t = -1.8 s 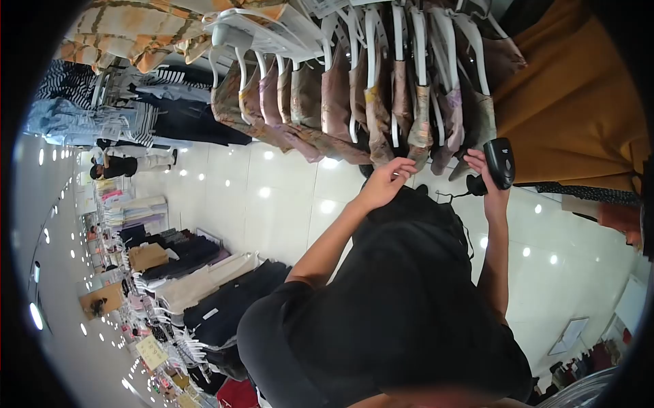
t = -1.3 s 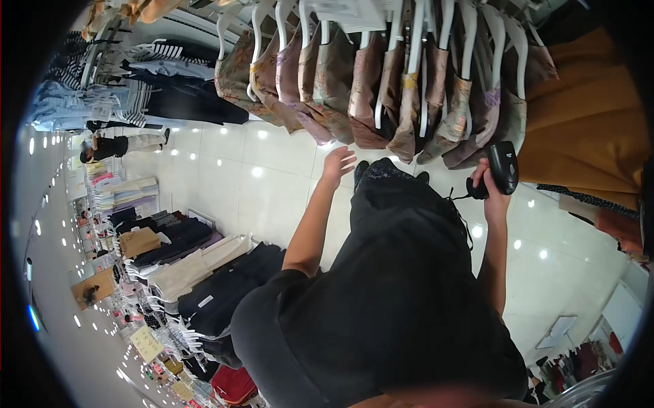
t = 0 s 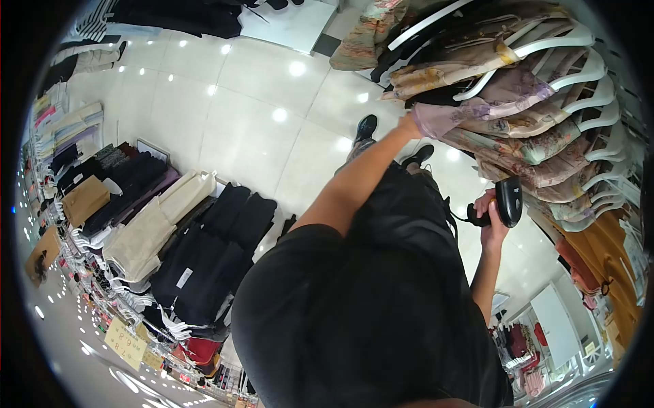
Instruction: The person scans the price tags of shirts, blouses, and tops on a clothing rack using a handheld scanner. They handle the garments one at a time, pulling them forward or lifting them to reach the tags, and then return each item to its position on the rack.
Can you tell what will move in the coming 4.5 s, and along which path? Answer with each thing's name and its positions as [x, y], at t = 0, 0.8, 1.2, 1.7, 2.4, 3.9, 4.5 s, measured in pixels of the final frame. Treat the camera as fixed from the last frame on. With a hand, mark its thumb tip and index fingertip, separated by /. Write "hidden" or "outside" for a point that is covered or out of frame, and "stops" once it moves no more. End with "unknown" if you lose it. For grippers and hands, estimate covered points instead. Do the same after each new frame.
black handheld barcode scanner: [508, 202] [507, 210] [503, 227] [490, 264] [476, 273] [471, 266] [470, 275]
green floral blouse: [526, 148] [504, 147] [509, 147] [493, 117] stops
pink floral blouse: [536, 170] [536, 170] [536, 170] [536, 170] [536, 170] [524, 161] [510, 175]
lilac floral blouse: [485, 104] [469, 62] stops
left hand: [432, 130]/[426, 105] [444, 171]/[439, 160] [437, 170]/[435, 163] [391, 152]/[392, 152] [442, 150]/[436, 132] [438, 168]/[436, 175] [444, 174]/[439, 179]
right hand: [489, 202]/[487, 190] [490, 207]/[488, 197] [487, 224]/[486, 213] [477, 263]/[479, 254] [467, 272]/[468, 264] [463, 267]/[463, 258] [460, 276]/[463, 268]

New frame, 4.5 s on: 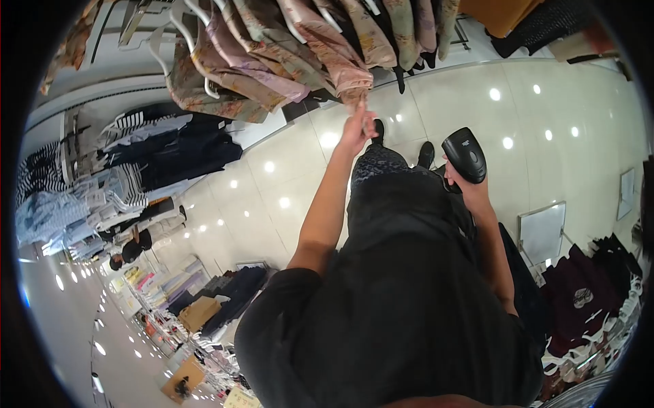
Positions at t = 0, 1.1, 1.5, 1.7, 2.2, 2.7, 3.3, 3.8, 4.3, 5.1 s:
black handheld barcode scanner: [464, 156] [415, 141] [400, 135] [394, 137] [376, 166] [372, 186] [304, 158] [315, 158] [339, 163] [334, 164]
pink floral blouse: [332, 51] [333, 38] stops
beige floral blouse: [255, 51] [309, 57] [294, 51] [285, 53] [286, 78] [286, 71] [278, 80] [273, 40] stops
left hand: [362, 108]/[375, 115] [343, 101]/[347, 100] [342, 102]/[352, 109] [337, 109]/[348, 118] [305, 108]/[315, 100] [318, 105]/[316, 119] [316, 115]/[329, 132] [317, 80]/[321, 76] [311, 76]/[313, 76] [315, 84]/[318, 82]
right hand: [448, 168]/[445, 157] [398, 149]/[401, 145] [382, 145]/[384, 142] [377, 148]/[381, 148] [368, 181]/[375, 183] [362, 205]/[365, 193] [297, 171]/[304, 171] [304, 168]/[312, 161] [328, 170]/[335, 164] [319, 174]/[330, 170]

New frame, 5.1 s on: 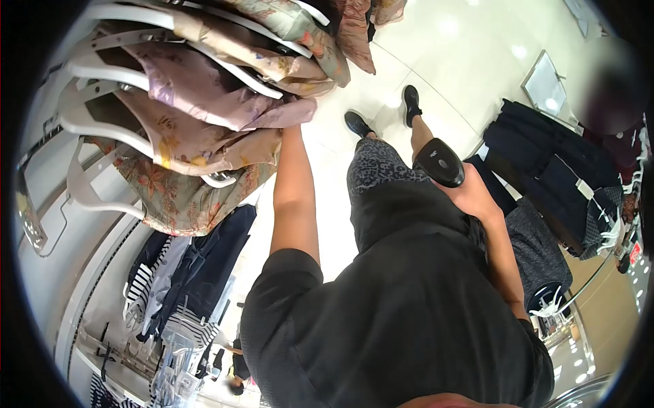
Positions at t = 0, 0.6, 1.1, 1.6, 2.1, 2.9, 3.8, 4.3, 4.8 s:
black handheld barcode scanner: [439, 163] [407, 172] [398, 177] [423, 165] [443, 153] [383, 168] [398, 185] [432, 174] [444, 158]
beige blouse with yellow flowers: [199, 141] [199, 141] [199, 141] [224, 115] [211, 124] [232, 243] [233, 245] [236, 169] [244, 163]
left hand: [296, 93]/[294, 89] [338, 149]/[328, 142] [331, 132]/[325, 123] [290, 114]/[287, 113] [284, 112]/[279, 106] [292, 174]/[318, 161] [269, 188]/[287, 206] [295, 142]/[324, 135] [308, 143]/[344, 127]
right hand: [436, 184]/[436, 172] [404, 191]/[404, 177] [398, 199]/[397, 185] [422, 185]/[421, 170] [439, 173]/[441, 162] [385, 189]/[382, 175] [403, 214]/[405, 204] [444, 198]/[434, 184] [455, 180]/[440, 163]

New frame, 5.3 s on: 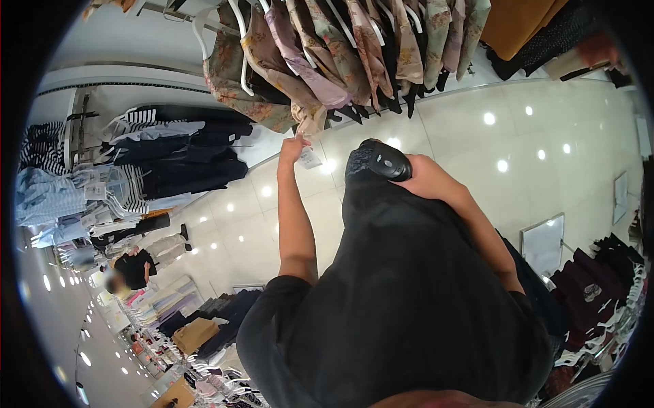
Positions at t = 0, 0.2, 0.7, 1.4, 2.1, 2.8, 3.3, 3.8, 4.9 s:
black handheld barcode scanner: [384, 161] [387, 162] [372, 158] [386, 158] [354, 152] [333, 140] [372, 148] [392, 149] [481, 131]
beige blouse with yellow flowers: [284, 82] [266, 70] stops
lilac floral blouse: [301, 61] [301, 61] [301, 61] [304, 67] [251, 80] [199, 107] [251, 71] [311, 50] [341, 40]
left hand: [302, 132]/[307, 143] [308, 137]/[304, 142] [343, 121]/[342, 118] [339, 107]/[339, 106] [334, 146]/[344, 144] [263, 125]/[268, 118] [275, 108]/[273, 121] [290, 89]/[291, 107] [347, 127]/[350, 131]
right hand: [392, 182]/[391, 168] [394, 183]/[393, 168] [370, 173]/[373, 166] [372, 171]/[379, 172] [342, 165]/[352, 162] [329, 157]/[338, 157] [364, 167]/[370, 166] [387, 170]/[387, 161] [473, 145]/[474, 148]

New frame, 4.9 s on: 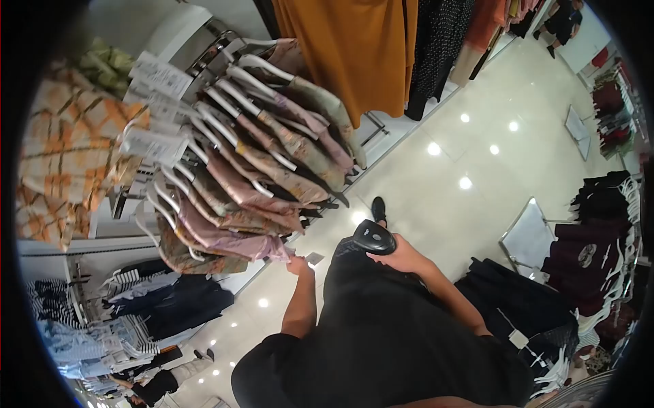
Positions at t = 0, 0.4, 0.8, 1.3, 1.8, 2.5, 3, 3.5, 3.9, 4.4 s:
black handheld barcode scanner: [374, 238] [419, 149] [466, 123] [517, 96] [527, 71] [528, 34] [533, 30] [540, 33] [555, 42] [562, 49]
lilac floral blouse: [230, 240] [224, 192] [224, 192] hidden hidden hidden hidden hidden hidden hidden
orange top on white hanger: [485, 22] [485, 22] [485, 22] [485, 22] [485, 22] [484, 1] [493, 6] [512, 12] [530, 12] [533, 19]
left hand: [291, 253]/[295, 254] [347, 219]/[348, 223] [402, 141]/[404, 145] [460, 73]/[460, 75] [488, 35]/[488, 36] outside outside outside outside outside
right hand: [369, 256]/[374, 254] [411, 165]/[413, 164] [456, 132]/[457, 134] [512, 100]/[512, 103] [523, 73]/[523, 76] [525, 35]/[524, 37] [534, 33]/[534, 36] [540, 35]/[540, 38] [553, 42]/[551, 42] [560, 48]/[558, 49]

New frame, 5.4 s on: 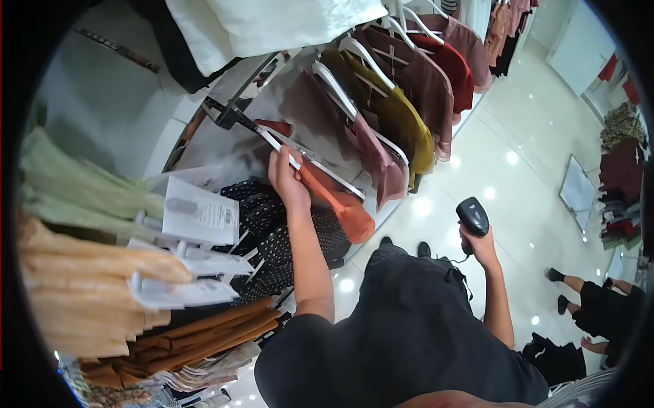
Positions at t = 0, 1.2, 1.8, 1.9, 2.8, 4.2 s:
black handheld barcode scanner: [472, 217] [465, 169] [504, 153] [509, 153] [517, 219] [560, 158]
orange top on white hanger: [332, 199] [312, 180] stops
olive top on white hanger: [393, 117] [401, 126] [472, 111] [482, 111] [565, 187] [588, 117]
left hand: [281, 149]/[288, 160] [394, 87]/[375, 74] [437, 50]/[437, 45] [445, 55]/[446, 51] [596, 138]/[593, 133] [597, 85]/[591, 82]
right hand: [460, 227]/[461, 227] [455, 182]/[459, 185] [499, 165]/[501, 168] [504, 164]/[507, 167] [513, 228]/[511, 193] [562, 170]/[560, 172]

